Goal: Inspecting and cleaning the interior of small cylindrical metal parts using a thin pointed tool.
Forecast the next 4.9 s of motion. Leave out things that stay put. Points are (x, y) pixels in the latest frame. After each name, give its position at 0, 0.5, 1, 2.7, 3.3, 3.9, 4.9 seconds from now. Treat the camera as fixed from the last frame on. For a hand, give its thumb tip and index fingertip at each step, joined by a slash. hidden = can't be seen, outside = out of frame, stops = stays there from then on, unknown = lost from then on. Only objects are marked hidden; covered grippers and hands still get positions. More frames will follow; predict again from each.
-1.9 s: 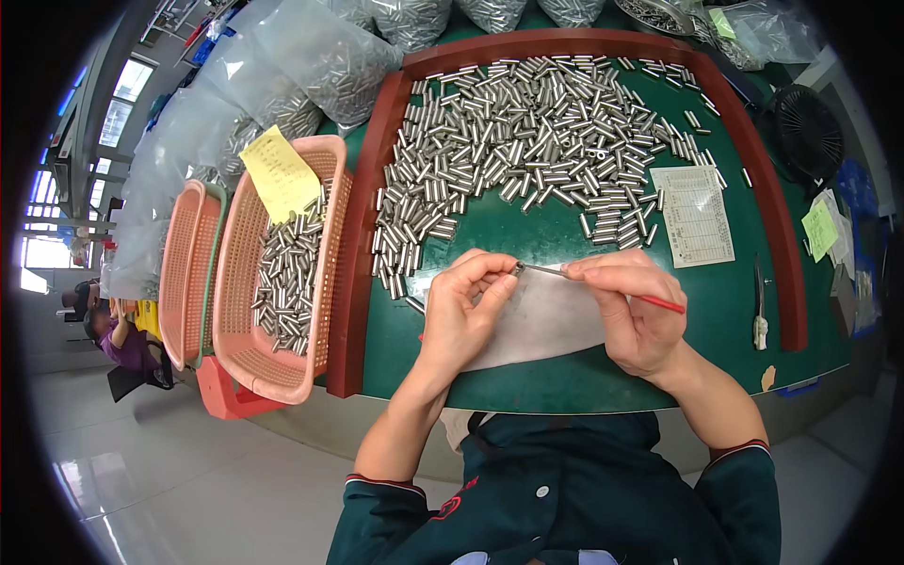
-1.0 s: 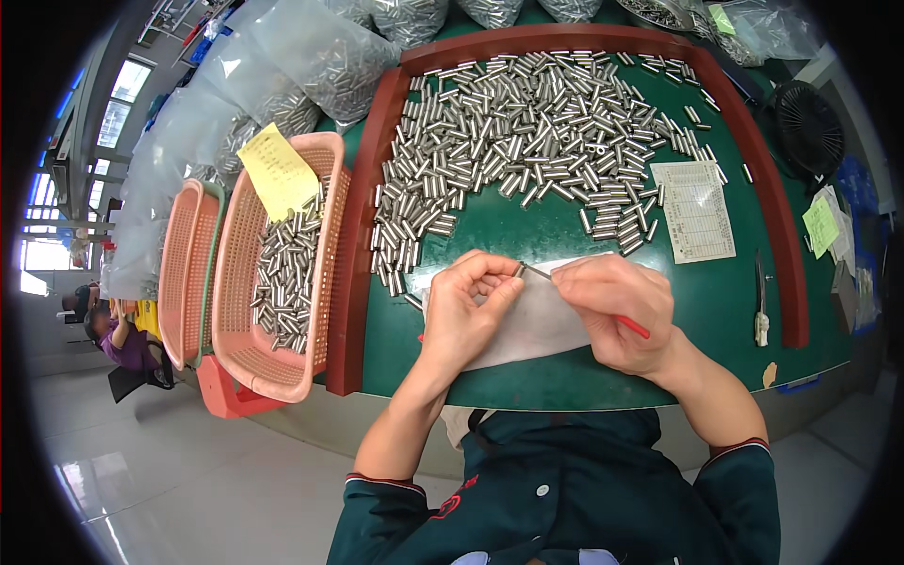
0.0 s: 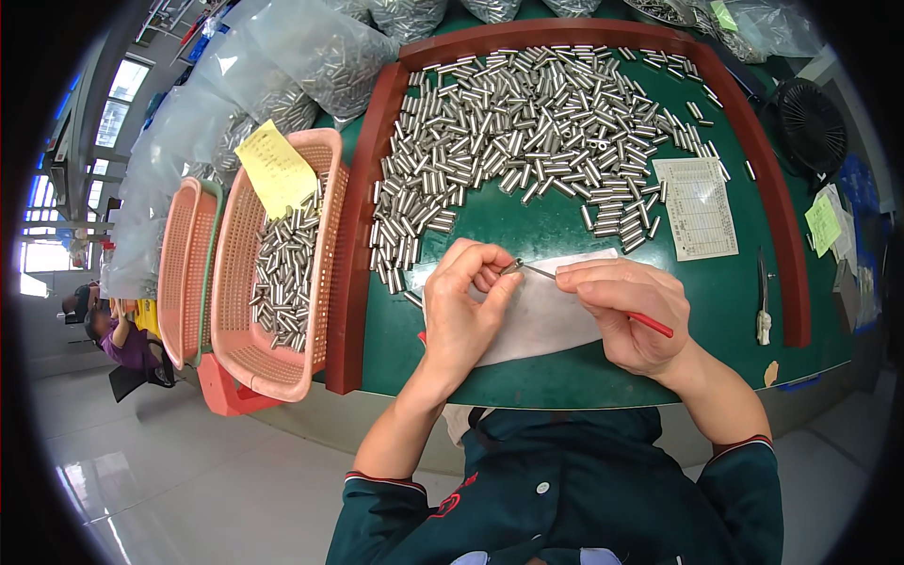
thin pointed tool with red handle: (597, 297) (576, 317) (568, 324) (604, 281) (583, 305) (590, 310) (595, 300)
small hollow metal cylinder: (510, 267) (514, 269) (504, 266) (512, 269) (510, 265) (506, 260) (480, 336)
left hand: (508, 276)/(503, 263) (510, 278)/(503, 267) (502, 271)/(495, 263) (509, 279)/(504, 263) (508, 274)/(500, 263) (503, 264)/(494, 255) (492, 331)/(476, 324)
right hand: (568, 299)/(578, 286) (562, 303)/(561, 302) (559, 340)/(558, 321) (578, 279)/(593, 273) (560, 306)/(567, 295) (563, 322)/(575, 306) (560, 303)/(579, 292)

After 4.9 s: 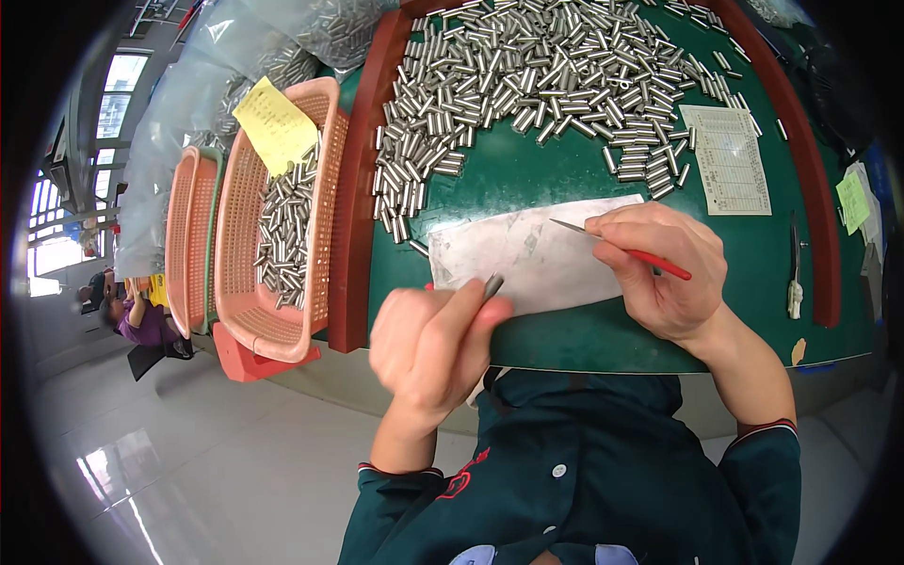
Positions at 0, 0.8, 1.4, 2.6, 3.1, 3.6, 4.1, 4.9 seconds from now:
thin pointed tool with red handle: (621, 247) (617, 247) (624, 226) (588, 369) (487, 367) (489, 316) (521, 315) (428, 392)
small hollow metal cylinder: (492, 287) (407, 371) (419, 365) (456, 327) (443, 320) (450, 314) (450, 307) (431, 370)
left hand: (506, 281)/(487, 273) (375, 356)/(402, 369) (399, 356)/(417, 370) (428, 322)/(449, 331) (418, 318)/(437, 324) (422, 308)/(448, 313) (429, 302)/(447, 315) (417, 371)/(430, 375)
right hand: (582, 250)/(603, 237) (611, 247)/(613, 235) (627, 227)/(625, 214) (566, 407)/(568, 370) (475, 386)/(466, 373) (477, 337)/(460, 321) (508, 331)/(498, 316) (435, 404)/(411, 397)

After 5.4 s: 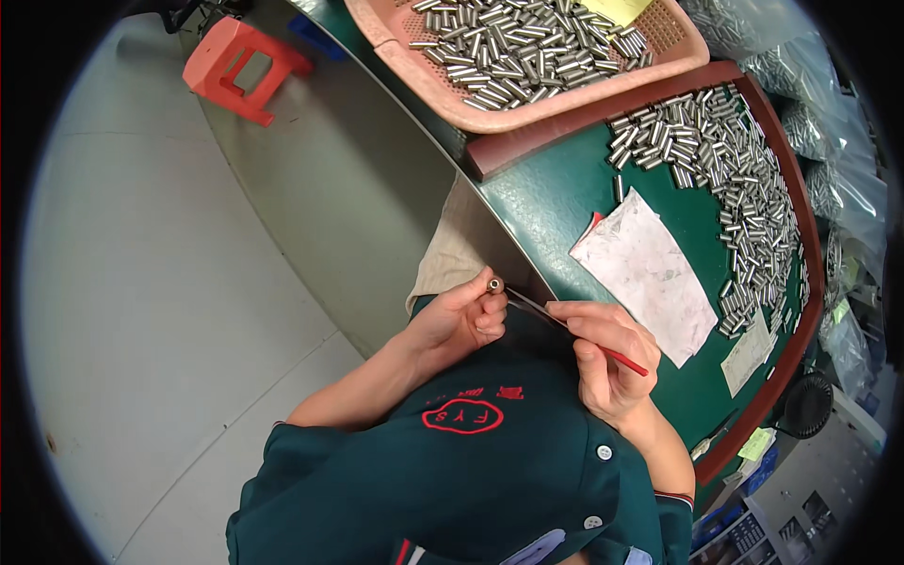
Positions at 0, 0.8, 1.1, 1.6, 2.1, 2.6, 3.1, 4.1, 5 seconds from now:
thin pointed tool with red handle: (576, 332) (555, 359) (555, 357) (638, 388) (653, 377) (649, 372) (632, 372) (678, 399) (724, 426)
small hollow metal cylinder: (494, 285) (501, 298) (488, 301) (488, 282) (480, 274) (481, 266) (475, 266) (536, 271) (710, 215)
left hand: (482, 266)/(488, 291) (488, 280)/(493, 301) (478, 283)/(482, 308) (476, 274)/(483, 278) (468, 272)/(474, 268) (469, 268)/(468, 260) (464, 268)/(463, 261) (532, 286)/(536, 253) (715, 213)/(719, 210)
right hand: (556, 338)/(570, 323) (535, 361)/(546, 350) (537, 362)/(548, 351) (638, 405)/(639, 377) (665, 406)/(662, 377) (665, 397)/(662, 370) (640, 389)/(638, 366) (688, 427)/(686, 400) (726, 448)/(723, 430)

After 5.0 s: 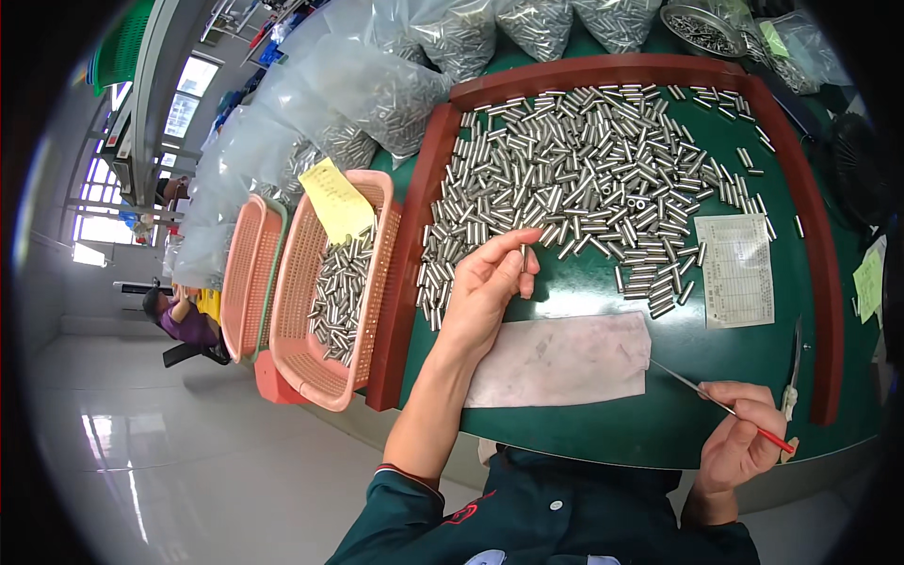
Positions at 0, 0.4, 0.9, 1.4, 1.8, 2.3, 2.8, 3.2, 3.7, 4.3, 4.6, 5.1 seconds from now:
thin pointed tool with red handle: (726, 407) (726, 402) (726, 407) (718, 399) (712, 402) (715, 418) (666, 342) (620, 352) (615, 352) (607, 357) (607, 367) (582, 401)
small hollow metal cylinder: (524, 257) (514, 260) (290, 311) hidden hidden hidden hidden hidden hidden hidden hidden hidden
small hollow metal cylinder: hidden hidden hidden hidden hidden hidden (559, 288) (561, 296) (566, 302) (556, 289) (563, 296) (533, 269)
left hand: (518, 255)/(534, 235) (502, 253)/(520, 232) (294, 300)/(288, 308) (422, 300)/(417, 298) (465, 287)/(469, 276) (473, 282)/(475, 275) (547, 289)/(551, 283) (548, 299)/(553, 292) (554, 308)/(557, 301) (551, 306)/(548, 291) (553, 308)/(551, 291) (528, 279)/(528, 273)
right hand: (742, 433)/(737, 405) (739, 423)/(737, 398) (734, 434)/(733, 399) (735, 428)/(735, 395) (730, 433)/(732, 397) (725, 440)/(733, 407) (644, 341)/(654, 327) (600, 355)/(603, 338) (598, 353)/(602, 340) (593, 363)/(592, 343) (596, 369)/(598, 356) (580, 404)/(581, 399)

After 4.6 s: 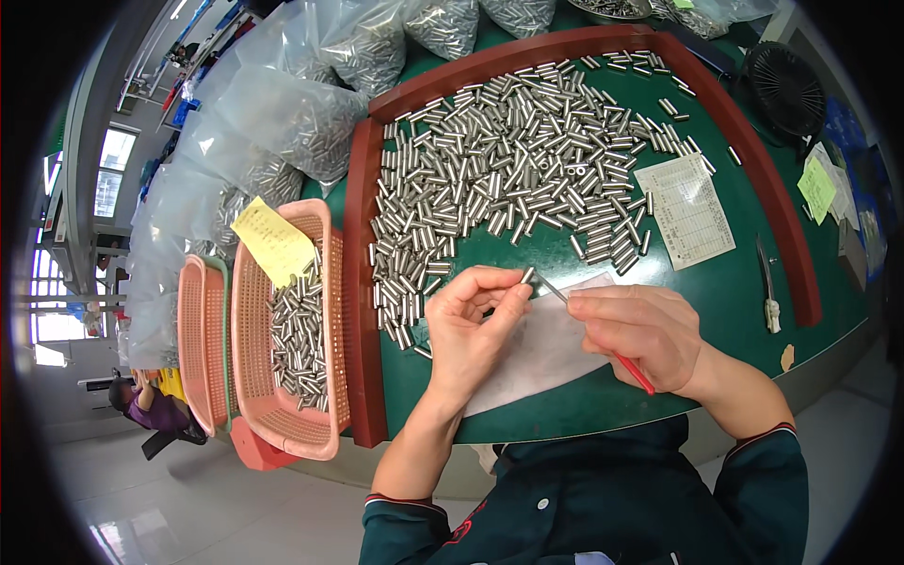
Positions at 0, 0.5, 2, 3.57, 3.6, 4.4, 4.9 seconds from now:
thin pointed tool with red handle: (595, 329) (580, 370) (579, 329) (568, 361) (568, 360) (606, 321) (601, 321)
small hollow metal cylinder: (527, 275) (488, 258) (512, 269) (494, 258) (492, 258) (515, 270) (519, 271)
left hand: (519, 290)/(514, 274) (487, 270)/(484, 263) (503, 278)/(498, 269) (486, 265)/(485, 257) (488, 265)/(486, 257) (504, 275)/(507, 265) (508, 278)/(515, 270)
right hand: (583, 335)/(583, 319) (578, 374)/(580, 367) (578, 350)/(577, 333) (567, 377)/(573, 367) (570, 373)/(576, 363) (586, 330)/(607, 325) (589, 326)/(603, 324)

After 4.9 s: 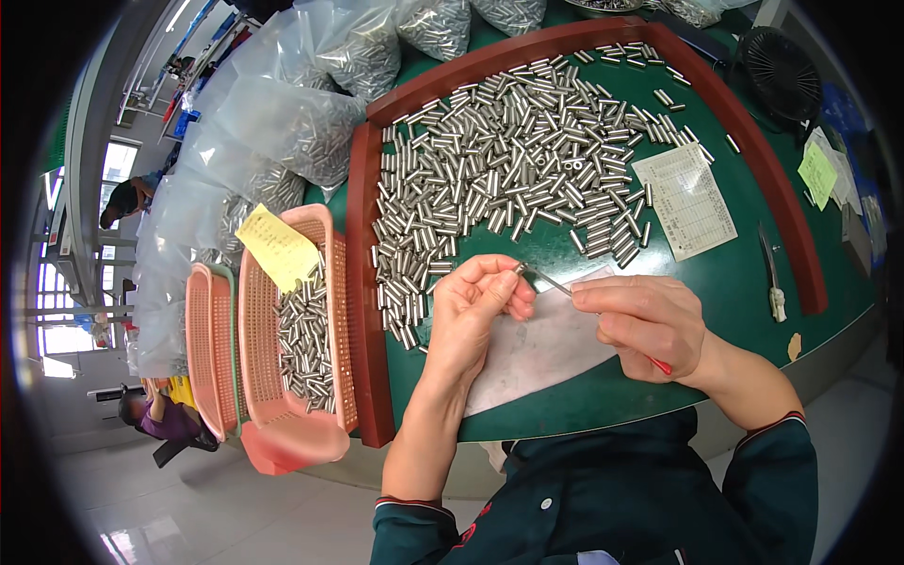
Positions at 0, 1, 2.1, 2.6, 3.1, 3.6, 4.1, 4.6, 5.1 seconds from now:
thin pointed tool with red handle: (600, 315) (614, 272) (614, 243) (610, 244) (610, 242) (605, 281) (608, 275) (607, 272) (628, 276)
small hollow metal cylinder: (518, 268) (518, 270) (518, 271) (518, 271) (518, 271) (511, 271) (504, 270) (496, 270) (506, 269)
right hand: (590, 320)/(602, 317) (618, 266)/(630, 258) (636, 230)/(632, 226) (630, 231)/(626, 226) (633, 228)/(629, 225) (602, 269)/(611, 273) (598, 271)/(610, 276) (602, 263)/(608, 267) (611, 278)/(625, 269)

